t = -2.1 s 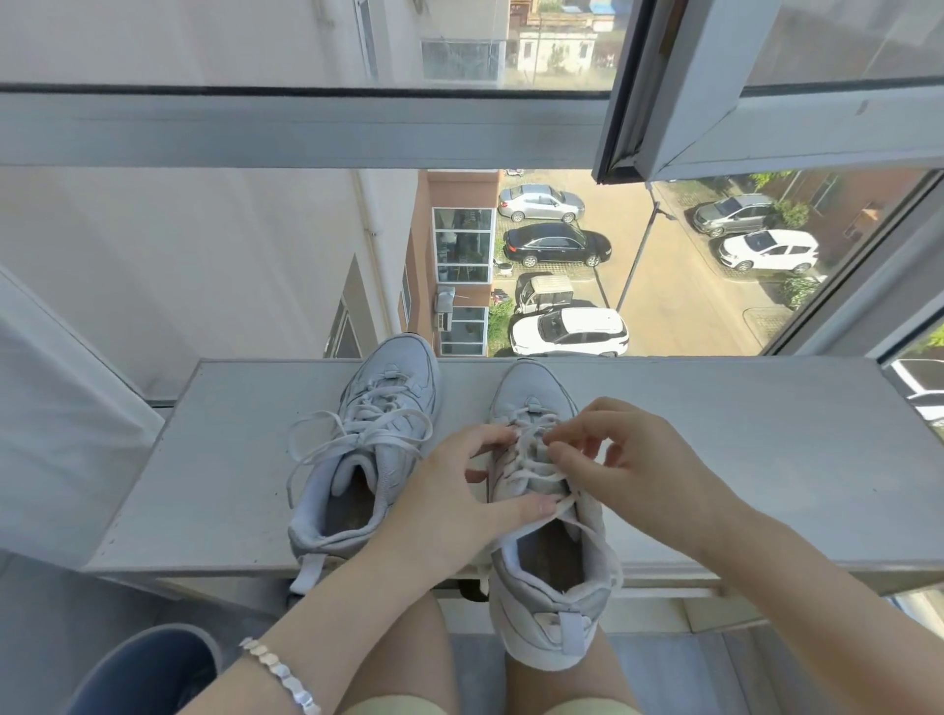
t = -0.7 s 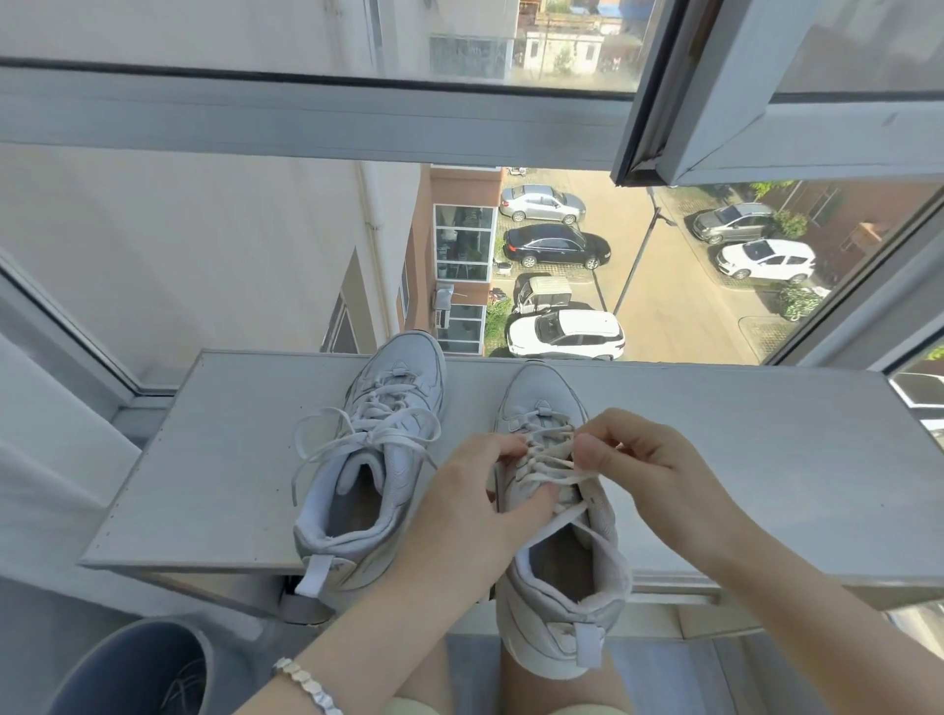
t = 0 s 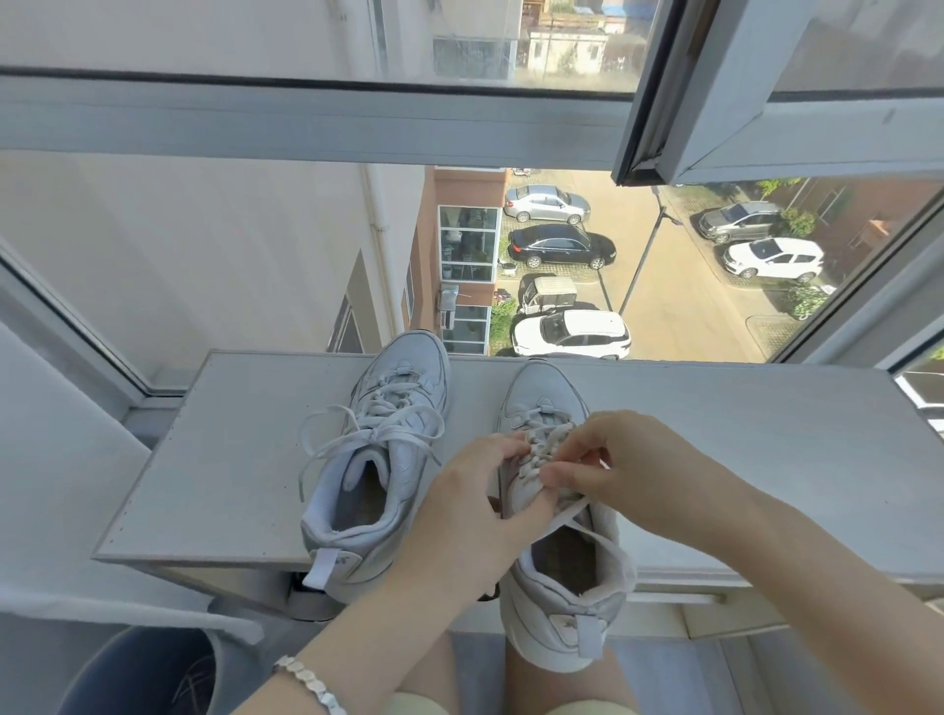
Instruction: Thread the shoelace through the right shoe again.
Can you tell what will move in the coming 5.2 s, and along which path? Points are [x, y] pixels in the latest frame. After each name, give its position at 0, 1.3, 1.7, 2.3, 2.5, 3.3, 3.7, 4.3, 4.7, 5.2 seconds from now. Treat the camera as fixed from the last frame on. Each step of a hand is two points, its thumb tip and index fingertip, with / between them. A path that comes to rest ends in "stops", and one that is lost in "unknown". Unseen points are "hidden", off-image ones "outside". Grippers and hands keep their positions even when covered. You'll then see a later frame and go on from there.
white sneaker (right foot): [558, 519] [575, 510] [585, 515] [574, 511] [571, 511] [562, 517] [564, 514] [562, 514] [553, 505] [555, 503]
white shoelace: [546, 460] [570, 453] [589, 463] [569, 462] [571, 462] [555, 463] [565, 471] [557, 470] [544, 453] [546, 454]
left hand: [560, 486]/[541, 440] [572, 454]/[570, 422] [563, 456]/[588, 436] [541, 416]/[571, 427] [563, 416]/[573, 445] [564, 460]/[541, 411] [567, 477]/[568, 453] [561, 496]/[548, 428] [560, 479]/[544, 445] [559, 473]/[553, 444]
right hand: [530, 455]/[543, 476] [630, 425]/[620, 422] [589, 486]/[603, 471] [585, 484]/[600, 473] [581, 483]/[600, 475] [558, 460]/[558, 440] [579, 468]/[565, 464] [590, 476]/[630, 488] [549, 494]/[545, 496] [558, 480]/[561, 493]

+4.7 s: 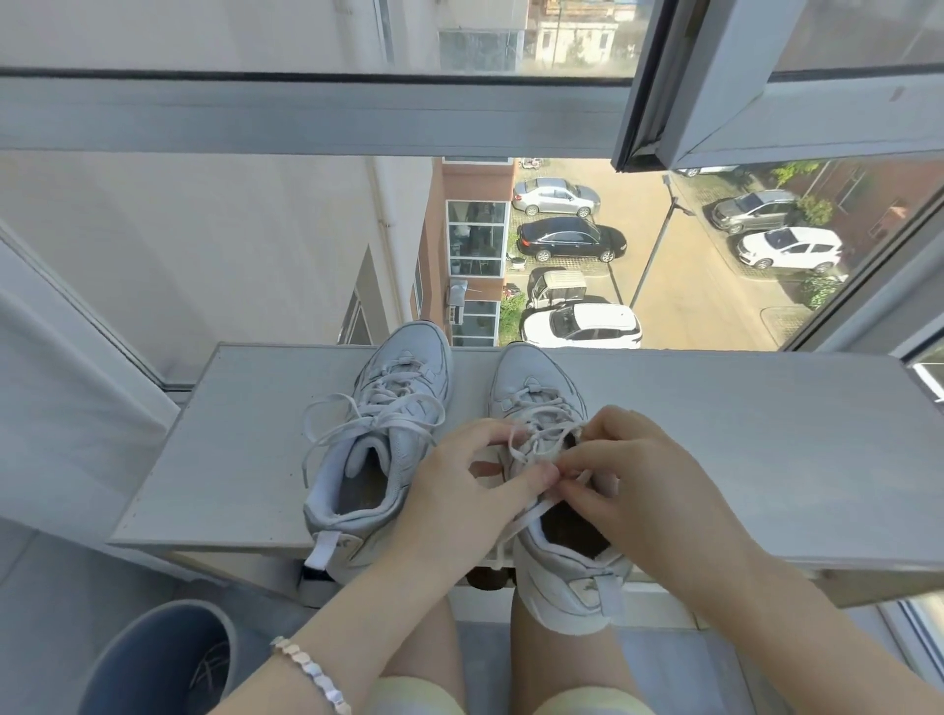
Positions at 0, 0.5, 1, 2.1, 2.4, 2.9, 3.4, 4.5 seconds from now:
white sneaker (right foot): [552, 491] [557, 491] [583, 482] [601, 485] [597, 481] [584, 473] [569, 479] [559, 484]
white shoelace: [543, 439] [545, 441] [594, 466] [601, 491] [606, 489] [565, 452] [540, 452] [546, 453]
left hand: [558, 465]/[542, 432] [557, 459]/[551, 430] [561, 446]/[558, 417] [605, 461]/[580, 483] [629, 452]/[603, 488] [547, 427]/[560, 446] [514, 399]/[528, 433] [536, 418]/[561, 424]
right hand: [548, 480]/[544, 482] [557, 466]/[560, 480] [648, 482]/[651, 507] [603, 491]/[624, 475] [624, 477]/[612, 477] [586, 432]/[599, 452] [574, 443]/[581, 432] [573, 472]/[554, 455]

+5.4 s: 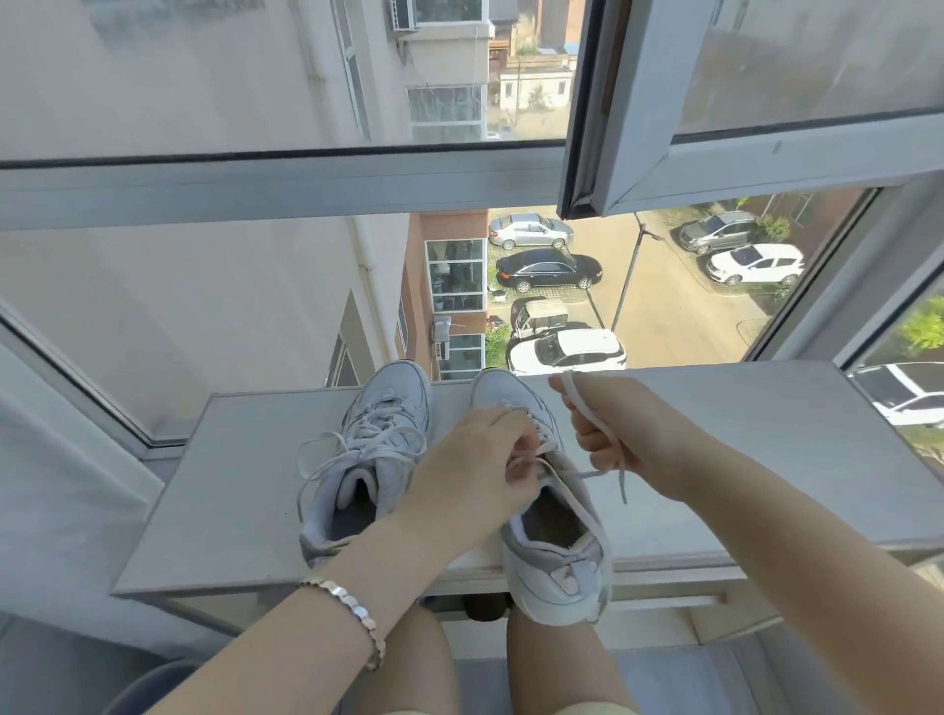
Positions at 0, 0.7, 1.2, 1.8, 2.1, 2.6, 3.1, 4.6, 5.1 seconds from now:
white sneaker (right foot): [546, 498] [521, 495] stops
white shoelace: [568, 457] [522, 403] [538, 427] [543, 427] [548, 407] [517, 454] [517, 460] [518, 439] [517, 438]
left hand: [535, 456]/[535, 446] [501, 262]/[523, 284] [529, 354]/[549, 372] [531, 381]/[536, 410] [516, 384]/[528, 414] [461, 398]/[439, 419] [507, 456]/[498, 447] [525, 407]/[524, 404] [534, 435]/[517, 442]
right hand: [552, 384]/[592, 395] [554, 357]/[524, 349] [526, 352]/[524, 398] [553, 425]/[560, 440] [563, 349]/[539, 379] [624, 383]/[624, 405] [532, 481]/[550, 473] [515, 407]/[511, 443] [509, 411]/[516, 395]

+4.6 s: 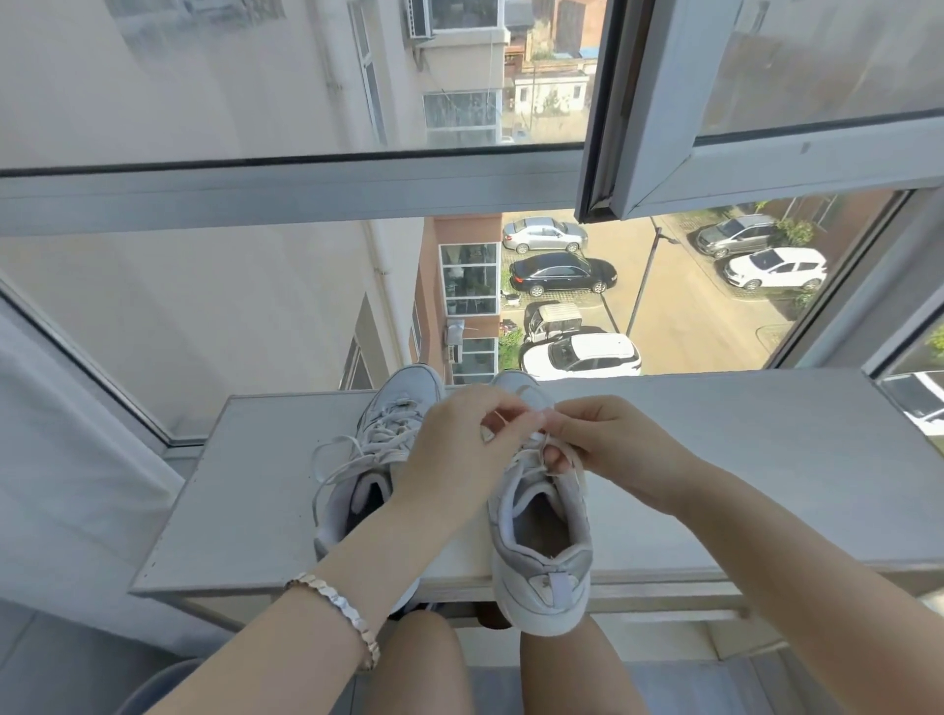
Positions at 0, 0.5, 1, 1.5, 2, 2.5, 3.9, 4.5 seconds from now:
white shoelace: [534, 445] [532, 445] [538, 446] [533, 445] [536, 458] [545, 459] [547, 435] [546, 463]
left hand: [541, 413]/[540, 410] [550, 442]/[532, 448] [541, 440]/[522, 447] [500, 429]/[502, 432] [455, 433]/[456, 430] [460, 440]/[455, 446] [598, 471]/[557, 454] [490, 394]/[493, 407]
right hand: [530, 413]/[526, 449] [525, 417]/[532, 401] [549, 448]/[531, 447] [540, 434]/[529, 446] [591, 423]/[623, 453] [620, 423]/[658, 459] [560, 442]/[570, 446] [570, 434]/[565, 453]

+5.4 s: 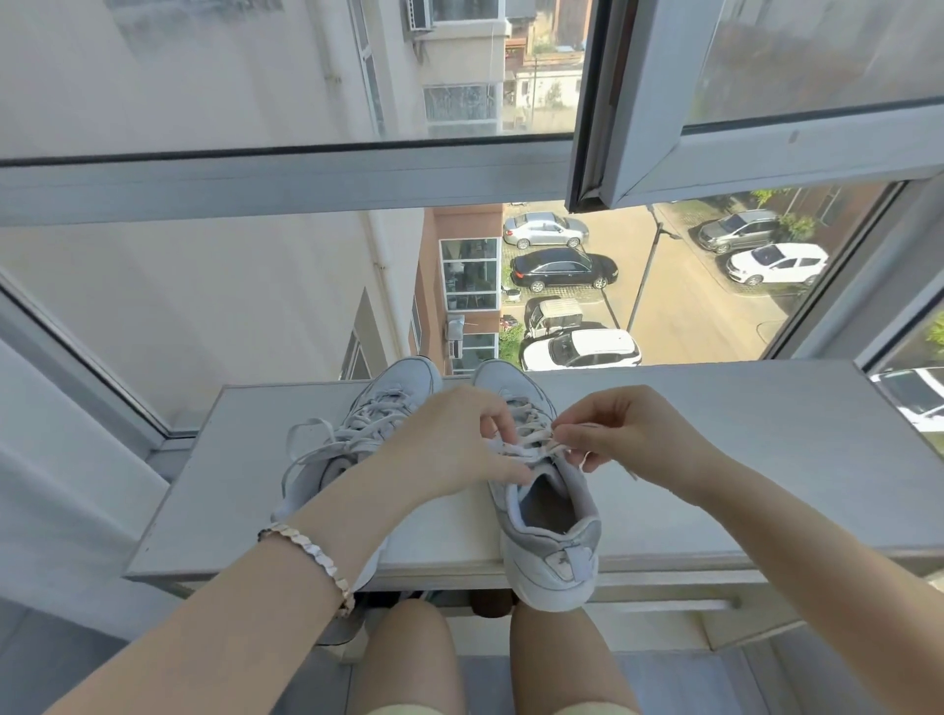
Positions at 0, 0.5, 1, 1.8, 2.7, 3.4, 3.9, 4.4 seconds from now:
white sneaker (right foot): [538, 486] [538, 486] [538, 486] [538, 486] [519, 478] [596, 488] outside outside
white sneaker (left foot): [348, 460] [348, 460] [348, 460] [348, 460] [447, 472] [500, 498] outside outside
white shoelace: [537, 445] [526, 444] [523, 448] [519, 440] [532, 424] [600, 452] [812, 548] outside
left hand: [542, 465]/[518, 444] [516, 400]/[516, 413] [490, 416]/[460, 397] [460, 418]/[463, 429] [452, 470]/[448, 416] [495, 474]/[487, 422] [688, 573]/[705, 533] outside
right hand: [550, 432]/[549, 437] [540, 437]/[543, 442] [561, 436]/[557, 448] [567, 418]/[565, 413] [520, 482]/[532, 426] [504, 594]/[526, 510] [706, 675]/[762, 657] outside

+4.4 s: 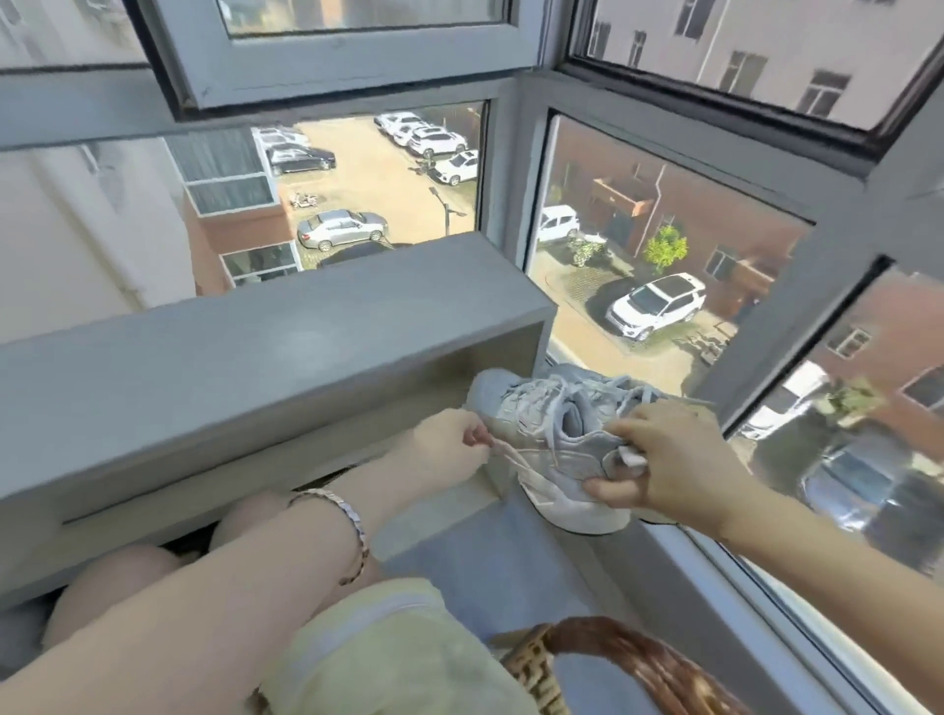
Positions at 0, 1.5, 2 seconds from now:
white sneaker (right foot): [619, 410] [489, 396] [481, 381]
white sneaker (left foot): [549, 445] [441, 399] [440, 395]
white shoelace: [627, 392] [495, 375] hidden
left hand: [484, 444]/[495, 450] [464, 419]/[430, 403] [453, 414]/[416, 389]
right hand: [582, 483]/[626, 467] [474, 428]/[511, 400] [484, 402]/[502, 376]

